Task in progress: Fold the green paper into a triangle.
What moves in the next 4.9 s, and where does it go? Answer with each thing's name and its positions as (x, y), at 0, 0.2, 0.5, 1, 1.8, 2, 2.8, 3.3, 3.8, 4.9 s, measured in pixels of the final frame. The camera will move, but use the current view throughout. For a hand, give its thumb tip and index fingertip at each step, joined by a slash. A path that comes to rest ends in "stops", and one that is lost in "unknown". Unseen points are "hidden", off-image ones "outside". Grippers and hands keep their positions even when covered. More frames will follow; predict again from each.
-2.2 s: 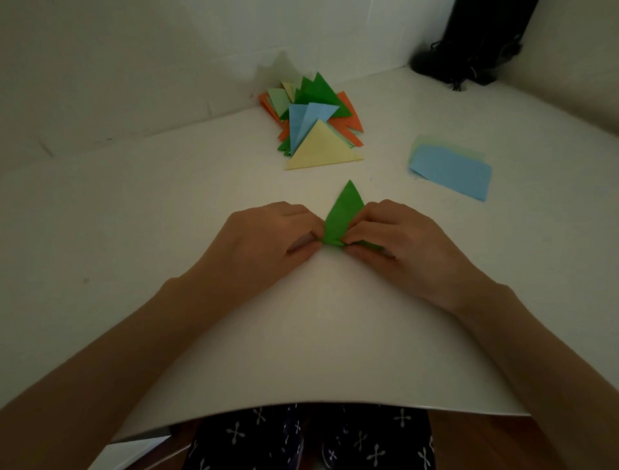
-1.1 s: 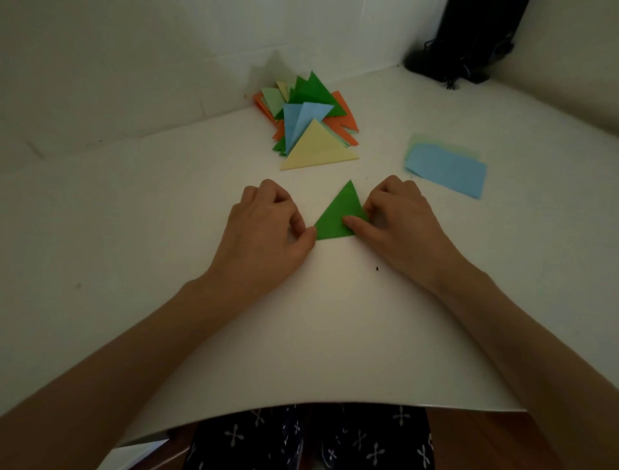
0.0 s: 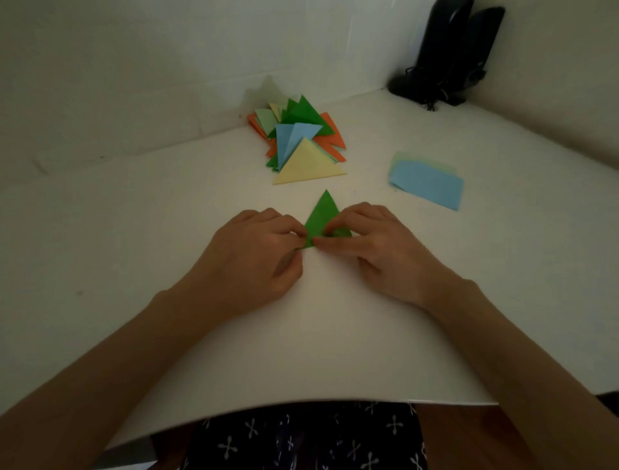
green paper: (325, 219) (324, 220) (325, 222) (333, 245) (337, 256) (337, 260) (346, 227) (312, 190) (326, 190) (327, 201)
left hand: (297, 253)/(299, 251) (293, 255)/(297, 247) (296, 261)/(299, 252) (321, 255)/(312, 241) (307, 260)/(320, 239) (305, 260)/(312, 260) (304, 242)/(310, 229) (284, 216)/(274, 192) (300, 221)/(305, 211) (295, 207)/(300, 205)
right hand: (368, 248)/(315, 234) (374, 242)/(326, 236) (381, 227)/(339, 201) (356, 231)/(326, 226) (332, 248)/(335, 233) (334, 227)/(345, 233) (351, 212)/(350, 203) (381, 174)/(367, 155) (345, 218)/(363, 156) (350, 209)/(359, 179)

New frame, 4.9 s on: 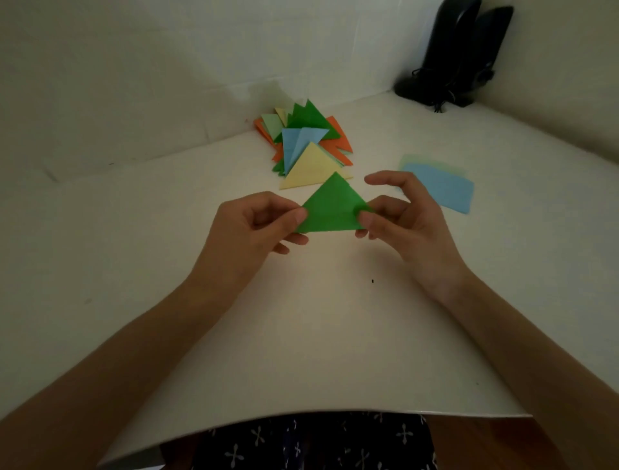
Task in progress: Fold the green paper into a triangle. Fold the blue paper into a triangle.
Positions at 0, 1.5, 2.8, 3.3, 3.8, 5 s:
green paper: (335, 206) (331, 244) (326, 176) (318, 168) stops
blue paper: (442, 187) (442, 187) (429, 186) (402, 179) (344, 212) (336, 195)
left hand: (302, 213)/(307, 210) (309, 243)/(298, 231) (335, 206)/(304, 196) (348, 192)/(341, 199) (313, 229)/(327, 205) (316, 209)/(315, 182)
right hand: (358, 214)/(367, 184) (346, 276)/(334, 262) (425, 198)/(437, 180) (421, 202)/(420, 204) (365, 239)/(345, 218) (341, 213)/(352, 215)

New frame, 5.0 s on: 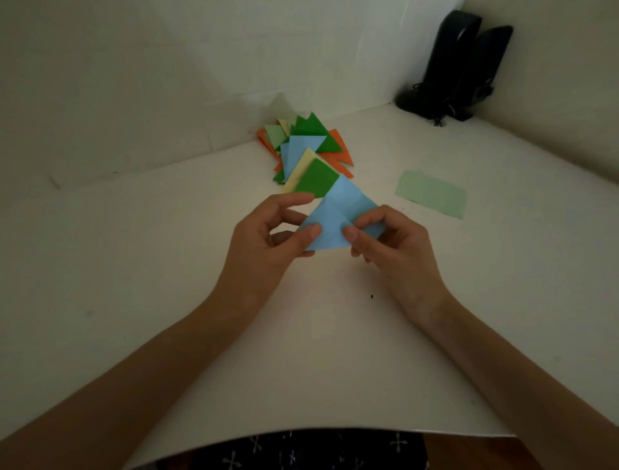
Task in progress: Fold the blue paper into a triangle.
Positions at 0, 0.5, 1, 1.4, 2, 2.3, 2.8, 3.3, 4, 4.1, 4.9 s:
blue paper: (339, 218) (341, 222) (346, 218) (380, 199) (300, 222) (314, 233) (330, 239) stops
left hand: (318, 226)/(318, 200) (320, 230)/(323, 194) (331, 237)/(328, 213) (294, 207)/(298, 209) (276, 213)/(291, 210) (296, 221)/(305, 224) (316, 266)/(318, 264) (305, 267)/(319, 268) (301, 269)/(328, 266) (305, 270)/(330, 269) (309, 271)/(332, 272)
right hand: (342, 230)/(353, 233) (343, 227)/(362, 238) (351, 225)/(372, 221) (387, 204)/(408, 209) (363, 253)/(349, 200) (336, 256)/(316, 243) (339, 262)/(326, 256) (338, 254)/(341, 262) (336, 252)/(346, 257) stops

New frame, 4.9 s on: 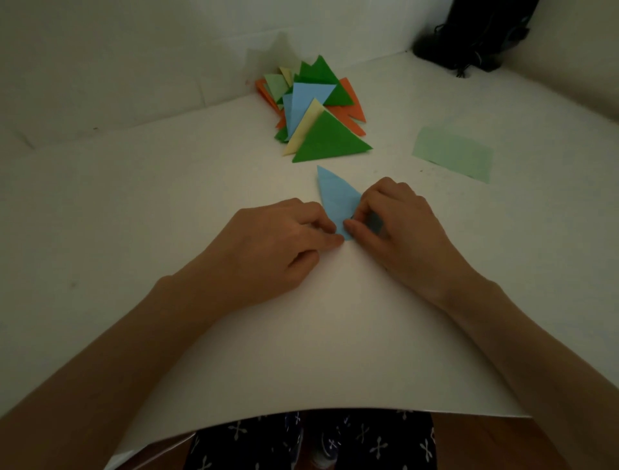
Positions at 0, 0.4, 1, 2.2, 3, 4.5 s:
blue paper: (340, 202) (341, 203) (351, 212) (350, 206) (351, 208) (343, 183)
left hand: (317, 240)/(342, 240) (318, 236)/(340, 242) (334, 233)/(332, 230) (319, 216)/(307, 217) (322, 221)/(328, 211) (308, 213)/(311, 206)
right hand: (347, 220)/(358, 222) (359, 220)/(348, 210) (339, 250)/(339, 221) (345, 205)/(363, 194) (399, 214)/(362, 207) (378, 164)/(372, 174)

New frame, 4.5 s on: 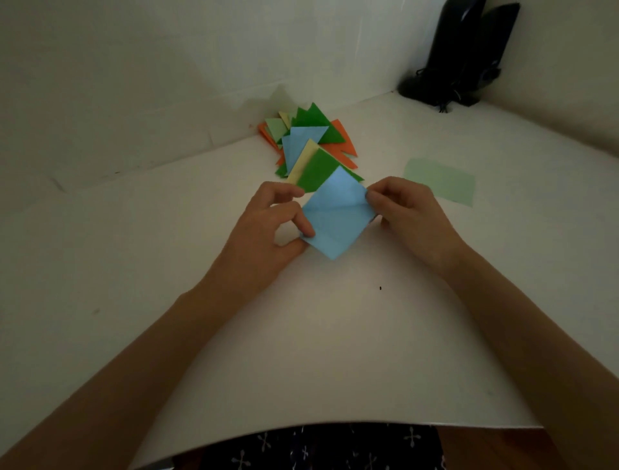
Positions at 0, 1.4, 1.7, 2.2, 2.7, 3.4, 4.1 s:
blue paper: (338, 212) (329, 196) (339, 196) (336, 213) (348, 246) (344, 249) (341, 254)
left hand: (306, 240)/(309, 234) (297, 212)/(321, 212) (324, 209)/(324, 211) (312, 220)/(313, 218) (335, 250)/(324, 248) (325, 251)/(316, 243) (319, 294)/(322, 276)
right hand: (369, 195)/(363, 204) (335, 225)/(332, 208) (339, 204)/(346, 208) (358, 206)/(358, 187) (341, 249)/(365, 227) (386, 270)/(354, 264) (332, 217)/(355, 204)

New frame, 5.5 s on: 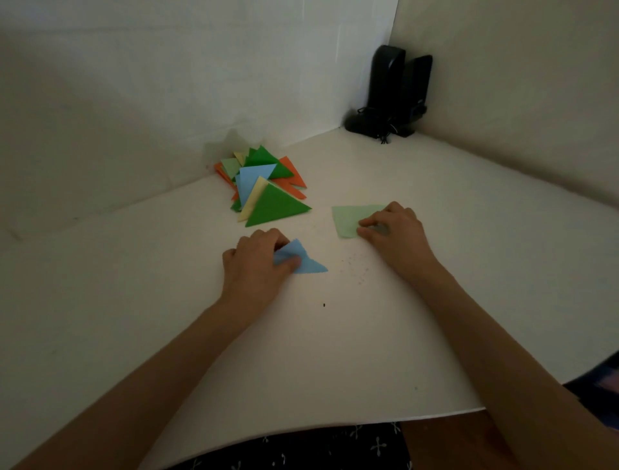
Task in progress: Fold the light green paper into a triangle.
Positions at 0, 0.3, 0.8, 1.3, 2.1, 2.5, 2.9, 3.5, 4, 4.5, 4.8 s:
blue paper: (298, 259) (277, 194) (260, 212) stops
light green paper: (358, 220) (354, 221) (325, 216) (281, 250) (298, 253) (298, 253) (296, 252) (296, 252) (299, 252) (305, 246) (310, 251)
left hand: (298, 251)/(288, 245) (274, 186)/(267, 175) (300, 222)/(299, 228) (272, 241)/(280, 226) (274, 264)/(270, 262) (271, 253)/(265, 253) (272, 251)/(261, 257) (282, 248)/(263, 249) (275, 251)/(255, 253) (289, 272)/(290, 271) (293, 276)/(291, 272)
right hand: (359, 226)/(360, 220) (359, 226)/(359, 222) (341, 217)/(339, 214) (291, 270)/(281, 253) (307, 249)/(317, 262) (309, 248)/(324, 260) (306, 245)/(320, 253) (308, 247)/(320, 253) (307, 247)/(317, 252) (301, 247)/(324, 244) (320, 252)/(330, 228)

